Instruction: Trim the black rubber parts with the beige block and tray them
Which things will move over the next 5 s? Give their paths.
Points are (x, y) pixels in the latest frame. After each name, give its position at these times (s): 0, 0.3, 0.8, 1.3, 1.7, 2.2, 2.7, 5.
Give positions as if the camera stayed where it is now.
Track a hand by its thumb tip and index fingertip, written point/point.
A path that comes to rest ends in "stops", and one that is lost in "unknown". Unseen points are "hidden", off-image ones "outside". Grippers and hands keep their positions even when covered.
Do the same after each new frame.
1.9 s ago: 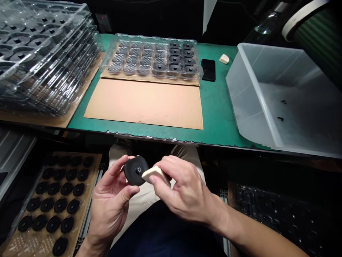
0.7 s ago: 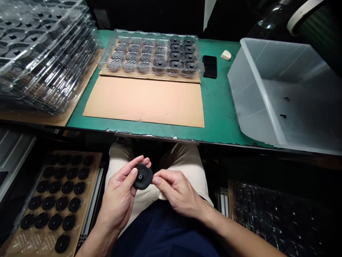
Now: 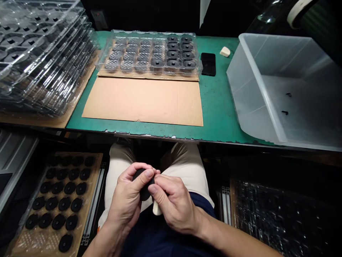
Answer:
black rubber disc part: (144, 183) (149, 182) (143, 177) (143, 180) (143, 179) (139, 177) (147, 179) (158, 57)
beige block: (157, 206) (167, 194) (170, 170) (172, 175) (170, 169) (169, 176) (174, 191) (217, 123)
left hand: (153, 169)/(149, 170) (149, 164)/(154, 160) (151, 185)/(141, 158) (156, 190)/(139, 158) (152, 193)/(138, 159) (145, 189)/(133, 157) (157, 186)/(150, 157) unknown
right hand: (152, 185)/(161, 201) (159, 171)/(164, 194) (167, 157)/(161, 159) (170, 178)/(163, 156) (169, 180)/(164, 160) (165, 161)/(162, 167) (165, 169)/(165, 191) (224, 129)/(217, 115)

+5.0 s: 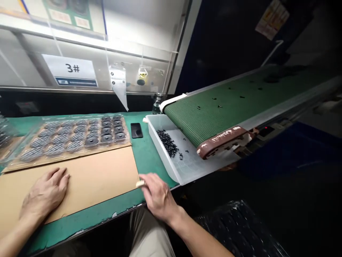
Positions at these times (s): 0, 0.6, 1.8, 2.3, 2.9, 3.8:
beige block: (141, 183) (133, 159) (139, 157) stops
right hand: (147, 187)/(140, 177) (136, 164)/(135, 156) (138, 165)/(137, 156) (138, 164)/(137, 156) (136, 163)/(137, 155) (135, 163)/(136, 156)

